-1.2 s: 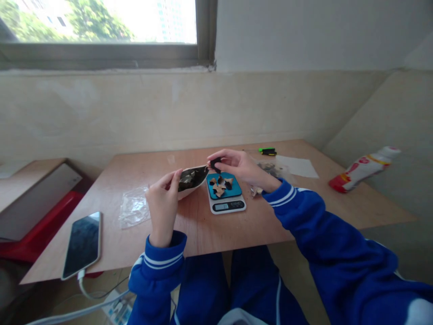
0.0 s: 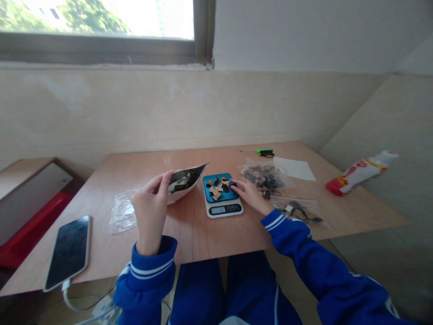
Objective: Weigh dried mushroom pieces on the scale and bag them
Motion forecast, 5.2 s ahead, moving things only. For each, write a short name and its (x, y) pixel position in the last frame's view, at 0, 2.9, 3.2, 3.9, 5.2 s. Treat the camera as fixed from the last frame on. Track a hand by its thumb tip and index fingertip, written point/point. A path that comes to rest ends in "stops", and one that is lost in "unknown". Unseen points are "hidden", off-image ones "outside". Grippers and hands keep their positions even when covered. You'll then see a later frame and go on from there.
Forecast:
brown paper pouch with red label: (184, 183) (178, 194) (176, 193) (183, 180) (180, 173)
small bunch of dried mushroom pieces: hidden hidden hidden (210, 158) (230, 189)
left hand: (170, 175)/(173, 174) (191, 196)/(192, 186) (173, 190)/(176, 184) (170, 170)/(174, 169) (165, 160)/(167, 163)
right hand: (232, 185)/(229, 180) (179, 201)/(165, 198) (180, 201)/(176, 206) (216, 162)/(213, 154) (233, 192)/(229, 191)

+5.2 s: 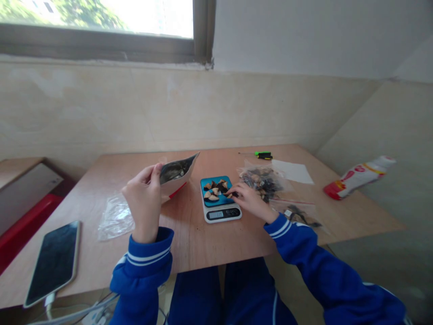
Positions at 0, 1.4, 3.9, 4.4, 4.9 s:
brown paper pouch with red label: (176, 178) (177, 180) (178, 194) (182, 192) (173, 179)
small bunch of dried mushroom pieces: (228, 193) (230, 212) hidden hidden hidden
left hand: (160, 164)/(163, 167) (163, 167)/(166, 168) (192, 197)/(194, 187) (171, 184)/(175, 179) (159, 174)/(162, 172)
right hand: (231, 196)/(227, 195) (229, 216)/(226, 209) (171, 198)/(163, 197) (200, 195)/(186, 198) (217, 179)/(214, 178)

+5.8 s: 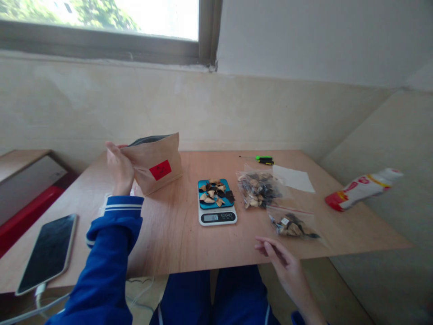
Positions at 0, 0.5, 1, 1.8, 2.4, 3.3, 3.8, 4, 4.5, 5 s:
clear zip bag with red seal: (108, 200) (123, 206) (147, 204) (200, 201) (189, 198) (189, 194) (188, 194) (185, 199) (186, 211) (185, 210)
small bunch of dried mushroom pieces: hidden hidden hidden hidden (220, 196) (208, 192) (195, 200) (185, 203) (180, 220) hidden
left hand: (101, 144)/(126, 148) (123, 204)/(119, 200) unknown
right hand: (265, 244)/(256, 241) (254, 244)/(245, 242) (244, 241)/(234, 240) (216, 205)/(211, 202) (222, 200)/(216, 192) (198, 189)/(194, 186) (213, 181)/(199, 180) (206, 195)/(204, 188) (202, 208)/(204, 204) (210, 202)/(208, 191)

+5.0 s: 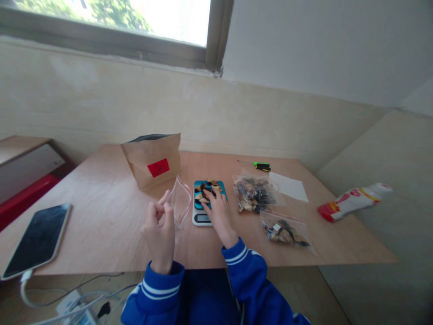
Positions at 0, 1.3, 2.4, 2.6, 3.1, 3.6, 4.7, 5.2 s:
clear zip bag with red seal: (179, 205) (184, 206) (187, 208) (189, 209) (187, 210) (184, 210) (176, 209) (177, 209)
left hand: (168, 204)/(167, 217) (176, 204)/(175, 216) (179, 205)/(178, 214) (181, 205)/(181, 213) (176, 206)/(175, 217) (175, 205)/(175, 214) (165, 206)/(168, 213) (166, 205)/(169, 212)
right hand: (204, 202)/(203, 191) (214, 196)/(210, 185) (202, 196)/(201, 189) (192, 198)/(193, 184) (217, 199)/(213, 191) (219, 195)/(215, 190) (198, 191)/(194, 187) (203, 186)/(197, 187)

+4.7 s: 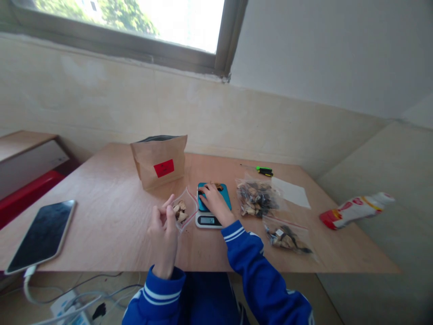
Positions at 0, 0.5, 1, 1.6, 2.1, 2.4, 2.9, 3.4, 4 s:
clear zip bag with red seal: (182, 210) (183, 211) (184, 208) (168, 207) (174, 208) (172, 209) (180, 212) (179, 214) (187, 217)
left hand: (171, 207)/(174, 214) (172, 206)/(175, 213) (174, 203)/(176, 211) (150, 204)/(152, 215) (158, 204)/(160, 211) (156, 204)/(157, 215) (166, 203)/(164, 216) (163, 205)/(161, 218) (173, 206)/(171, 218)
right hand: (202, 193)/(197, 190) (208, 189)/(201, 189) (199, 192)/(192, 189) (184, 215)/(181, 212) (193, 189)/(187, 182) (215, 187)/(210, 181) (217, 187)/(214, 185) (219, 194)/(215, 189) (200, 201)/(194, 187)

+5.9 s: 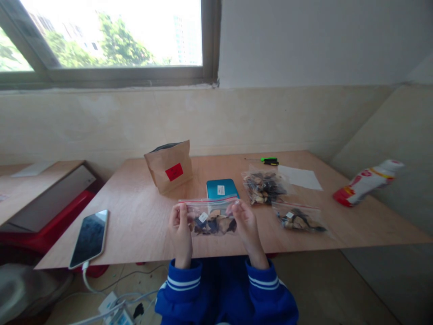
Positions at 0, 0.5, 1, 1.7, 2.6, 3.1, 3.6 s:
clear zip bag with red seal: (212, 218) (215, 222) (213, 220) (211, 221) (209, 225) stops
left hand: (185, 205)/(189, 211) (196, 209)/(194, 210) (194, 207)/(194, 211) (192, 209)/(191, 211) (197, 216)/(196, 217) (197, 217)/(195, 220) (199, 217)/(199, 216)
right hand: (233, 204)/(229, 209) (232, 206)/(232, 208) (230, 207)/(228, 207) (230, 206)/(225, 208) (228, 206)/(224, 209) (218, 214)/(218, 215) (221, 211)/(221, 214)

